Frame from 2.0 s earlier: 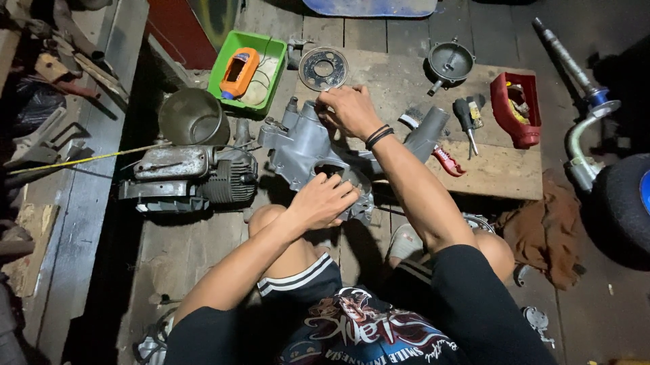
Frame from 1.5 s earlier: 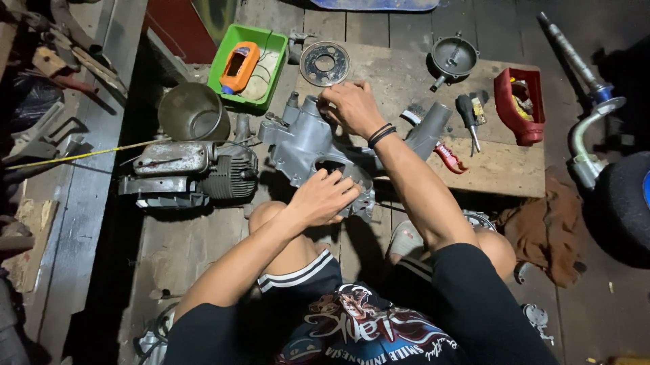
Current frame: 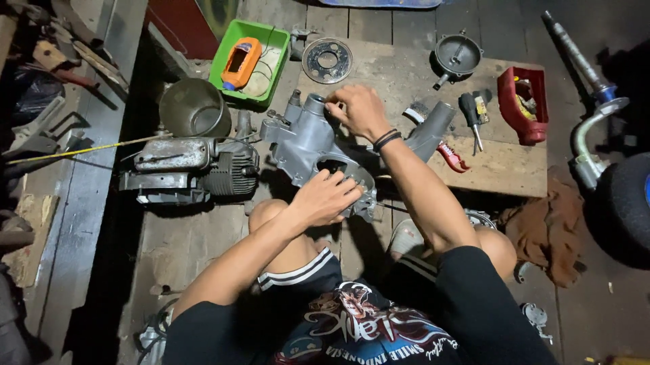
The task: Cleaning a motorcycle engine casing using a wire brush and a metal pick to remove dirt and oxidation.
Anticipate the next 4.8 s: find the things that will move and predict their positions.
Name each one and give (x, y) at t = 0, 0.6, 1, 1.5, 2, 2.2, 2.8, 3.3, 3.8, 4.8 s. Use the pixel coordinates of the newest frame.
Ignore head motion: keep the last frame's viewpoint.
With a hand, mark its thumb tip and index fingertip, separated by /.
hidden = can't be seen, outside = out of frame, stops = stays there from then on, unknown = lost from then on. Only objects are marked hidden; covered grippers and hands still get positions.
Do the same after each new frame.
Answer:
left hand: (340, 215)/(356, 188) (343, 216)/(357, 187) (342, 217)/(357, 188) (339, 214)/(358, 188) (339, 214)/(357, 186) (338, 213)/(356, 180) (340, 202)/(348, 171) (341, 199)/(345, 179) (338, 201)/(345, 177) (337, 216)/(357, 186)
right hand: (328, 105)/(333, 103) (322, 103)/(328, 101) (324, 103)/(330, 94) (401, 96)/(402, 63) (450, 92)/(455, 91) (418, 111)/(423, 107) (343, 198)/(339, 189) (342, 203)/(338, 185) (339, 203)/(336, 187) (441, 154)/(452, 145)

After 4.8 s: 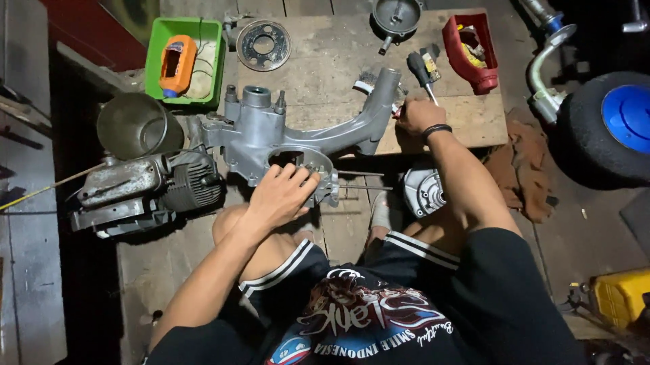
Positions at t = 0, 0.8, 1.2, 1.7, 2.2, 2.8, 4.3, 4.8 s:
red-handled wire brush: (393, 107) (427, 61) (407, 85) (389, 78) (390, 80) (387, 79) (395, 79) (401, 81)
right hand: (400, 120)/(410, 109) (435, 75)/(444, 65) (414, 95)/(429, 92) (392, 85)/(407, 85) (395, 86)/(410, 88) (392, 81)/(407, 85) (401, 83)/(413, 84) (407, 86)/(420, 88)

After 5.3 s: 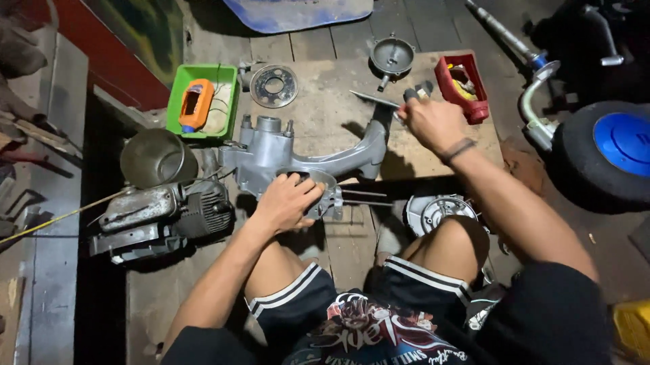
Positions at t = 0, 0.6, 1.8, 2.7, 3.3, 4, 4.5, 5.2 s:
red-handled wire brush: (398, 107) (388, 107) (404, 115) (388, 110) (382, 109) (422, 121) (395, 116) (417, 118)
right hand: (406, 112)/(417, 112) (394, 110)/(405, 112) (415, 121)/(416, 118) (395, 116)/(403, 112) (390, 112)/(395, 110) (435, 129)/(437, 119) (405, 121)/(411, 115) (432, 124)/(432, 117)

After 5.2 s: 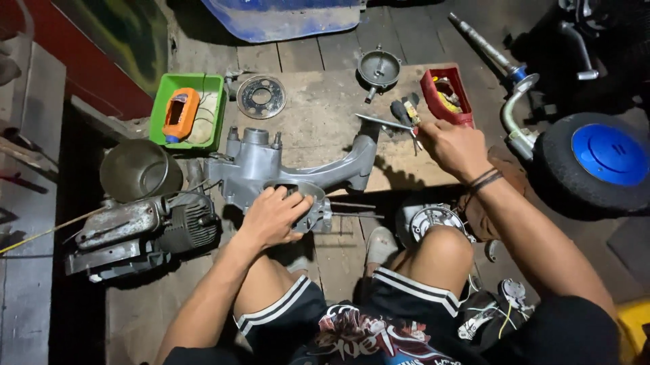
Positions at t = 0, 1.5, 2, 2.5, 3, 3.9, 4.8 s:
grey metal engine casing: (282, 179) (285, 176) (287, 177) (288, 171) (291, 160) (290, 165) (287, 180)
red-handled wire brush: (410, 129) (398, 122) (460, 126) (466, 89) (449, 109) (434, 116) (388, 133)
left hand: (300, 234)/(310, 198) (302, 234)/(312, 199) (302, 232)/(313, 196) (297, 220)/(307, 180) (301, 196)/(301, 153) (305, 209)/(303, 167) (305, 221)/(307, 212)
right hand: (425, 135)/(425, 128) (407, 127)/(409, 119) (467, 134)/(475, 130) (471, 102)/(472, 93) (452, 116)/(449, 120) (438, 126)/(438, 124) (395, 129)/(418, 115)

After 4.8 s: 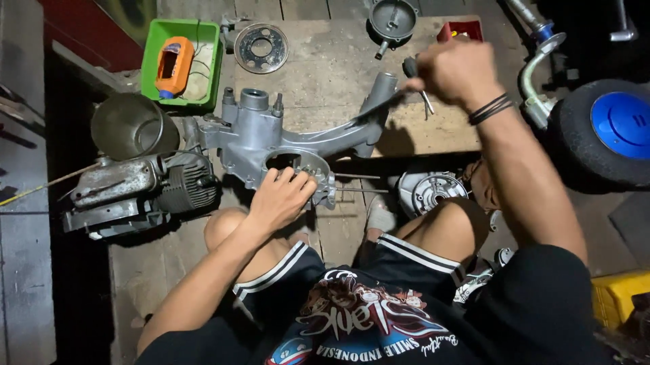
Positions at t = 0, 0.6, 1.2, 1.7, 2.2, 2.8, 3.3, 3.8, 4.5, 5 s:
red-handled wire brush: (398, 94) (413, 75) (404, 81) (405, 79) (381, 108) (408, 82) (396, 90) (379, 114) (405, 74) (377, 91)
left hand: (305, 190)/(307, 180) (303, 198)/(309, 179) (301, 197)/(307, 179) (301, 201)/(307, 179) (300, 208)/(308, 179) stops
right hand: (406, 90)/(433, 74) (426, 53)/(457, 44) (411, 70)/(438, 62) (412, 67)/(444, 56) (384, 96)/(400, 92) (422, 67)/(444, 56) (403, 77)/(417, 67) (385, 105)/(395, 98) (413, 35)/(429, 38) (383, 67)/(394, 65)

